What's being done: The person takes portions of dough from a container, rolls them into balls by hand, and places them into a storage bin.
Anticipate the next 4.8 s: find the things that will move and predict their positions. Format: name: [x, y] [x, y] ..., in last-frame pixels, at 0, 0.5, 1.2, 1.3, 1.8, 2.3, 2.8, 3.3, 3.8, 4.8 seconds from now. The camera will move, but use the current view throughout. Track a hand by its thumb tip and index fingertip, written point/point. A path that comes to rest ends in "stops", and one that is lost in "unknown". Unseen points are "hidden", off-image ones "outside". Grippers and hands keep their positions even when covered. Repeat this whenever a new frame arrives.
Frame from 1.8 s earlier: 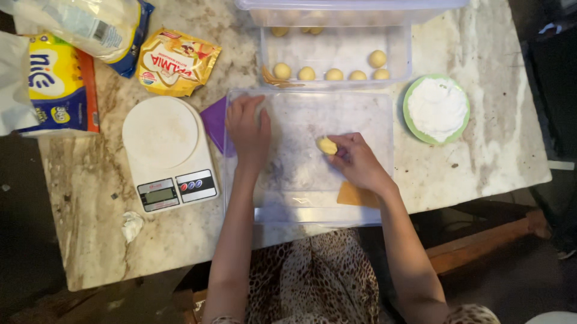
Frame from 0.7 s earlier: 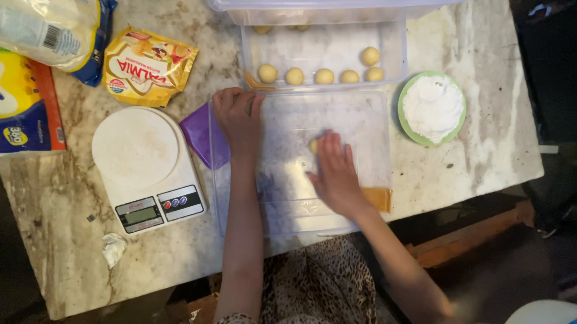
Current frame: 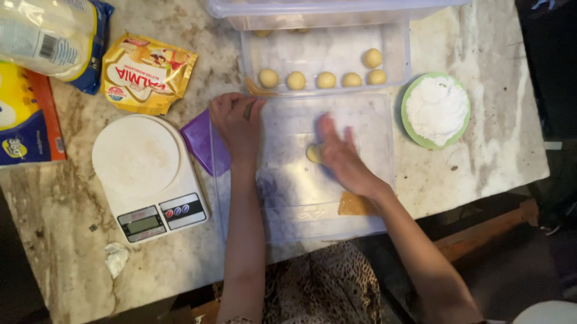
yellow dough ball: [316, 153] [316, 143] hidden hidden hidden [328, 157] hidden hidden hidden [326, 167]
right hand: [321, 150]/[319, 121] [294, 149]/[296, 136] [286, 175]/[289, 175] [298, 198]/[303, 198] [283, 171]/[284, 171] [318, 155]/[317, 156] [289, 205]/[291, 199] [291, 157]/[290, 150] [308, 185]/[306, 187] [318, 176]/[309, 176]

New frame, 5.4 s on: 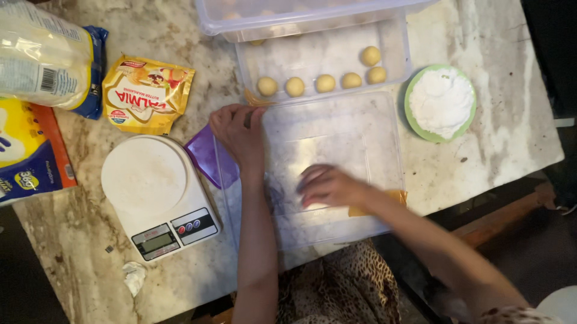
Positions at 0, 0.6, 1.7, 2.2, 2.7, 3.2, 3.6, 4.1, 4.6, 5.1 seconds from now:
yellow dough ball: hidden hidden hidden [317, 188] [330, 192] [331, 237] [337, 244] [342, 249] [344, 253] [350, 245]
left hand: [265, 107]/[255, 113] [265, 107]/[255, 114] [268, 108]/[256, 113] [265, 107]/[255, 111] [306, 189]/[306, 172] [334, 253]/[323, 222] [351, 265]/[332, 225] [351, 269]/[338, 231] [350, 270]/[334, 237] [375, 284]/[343, 243]
right hand: [300, 205]/[302, 204] [290, 201]/[296, 200] [329, 178]/[319, 182] [298, 206]/[308, 175] [326, 208]/[336, 191] [342, 272]/[349, 269] [348, 283]/[356, 276] [370, 303]/[361, 280] [370, 290]/[361, 274] [381, 277]/[377, 263]

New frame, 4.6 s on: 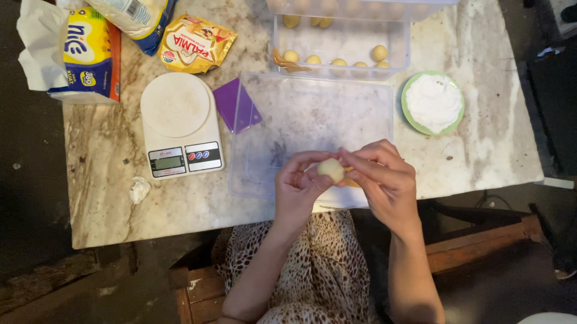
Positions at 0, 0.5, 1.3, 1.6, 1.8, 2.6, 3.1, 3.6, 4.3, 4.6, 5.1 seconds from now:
yellow dough ball: [330, 170] [336, 164] [322, 136] [322, 136] [320, 136] hidden hidden hidden hidden hidden hidden
left hand: [332, 175]/[324, 153] [351, 186]/[331, 144] [266, 146]/[232, 110] [274, 91]/[270, 85] [293, 87]/[286, 80] [296, 78]/[283, 79] stops
right hand: [345, 169]/[340, 157] [356, 169]/[355, 159] [337, 141]/[348, 121] [334, 130]/[340, 123] [296, 135]/[301, 124] [300, 133]/[302, 136] [325, 129]/[324, 127] [293, 157]/[295, 159] [319, 135]/[311, 142] [312, 139]/[309, 143] [293, 126]/[292, 130]

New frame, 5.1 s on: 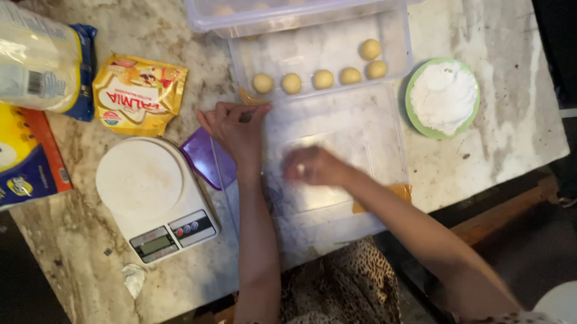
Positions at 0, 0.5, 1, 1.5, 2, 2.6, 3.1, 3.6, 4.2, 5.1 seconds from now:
yellow dough ball: hidden hidden [314, 188] [339, 194] [340, 239] [351, 260] [357, 269] [364, 279] [360, 280] [359, 282]
left hand: [273, 108]/[254, 111] [273, 107]/[255, 110] [276, 108]/[254, 110] [305, 183]/[303, 170] [340, 242]/[328, 213] [358, 265]/[344, 220] [367, 271]/[351, 239] [369, 276]/[356, 235] [369, 283]/[355, 239] [373, 286]/[353, 243]
right hand: [286, 177]/[285, 179] [295, 149]/[293, 147] [297, 201]/[304, 175] [323, 206]/[340, 182] [348, 259]/[352, 242] [372, 284]/[370, 258] [371, 279]/[371, 270] [392, 303]/[379, 275] [379, 292]/[378, 275] [375, 293]/[380, 278]

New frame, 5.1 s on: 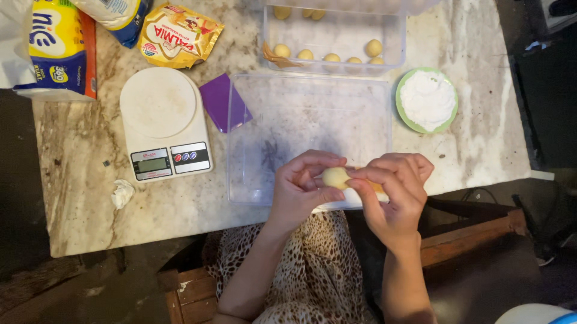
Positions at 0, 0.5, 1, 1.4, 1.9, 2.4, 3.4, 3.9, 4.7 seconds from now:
yellow dough ball: [335, 178] [338, 177] [369, 157] [452, 89] [435, 65] [351, 48] [346, 47] stops
lidded plastic bin full of dough balls: [347, 5] [347, 5] [347, 5] [347, 5] [347, 5] [347, 5] outside outside [494, 9]
left hand: [346, 196]/[335, 161] [344, 192]/[341, 161] [374, 201]/[340, 134] [306, 172]/[293, 142] [270, 152]/[266, 143] [263, 155]/[263, 150] outside outside outside
right hand: [348, 181]/[353, 174] [371, 180]/[372, 162] [359, 157]/[378, 151] [446, 93]/[458, 78] [438, 70]/[441, 58] [357, 47]/[353, 35] outside outside [552, 59]/[550, 51]

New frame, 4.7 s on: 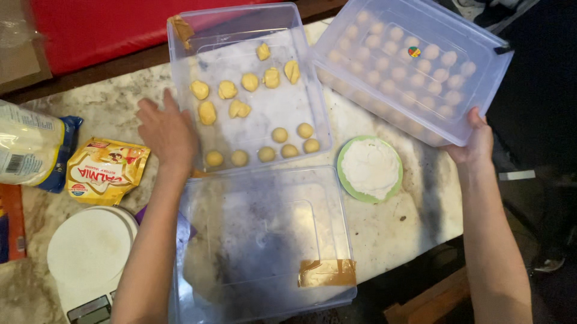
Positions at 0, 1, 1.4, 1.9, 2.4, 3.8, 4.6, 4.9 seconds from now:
lidded plastic bin full of dough balls: [408, 67] [403, 69] [401, 64] [402, 73] [402, 80] stops
lumpy yellow dough portion: [239, 109] [239, 109] [239, 109] [239, 109] [239, 109] [250, 254] [269, 256] [264, 245]
left hand: [184, 112]/[165, 91] [166, 148]/[153, 132] [318, 88]/[327, 68] [334, 91]/[320, 61] [209, 134]/[200, 117] [248, 260]/[219, 232] [246, 255]/[217, 228] [213, 202]/[208, 195]
right hand: [473, 107]/[470, 98] [322, 37]/[342, 9] [360, 2]/outside [395, 2]/outside [257, 110]/[251, 99] [248, 256]/[250, 239] [265, 259]/[275, 237] [280, 237]/[287, 205]

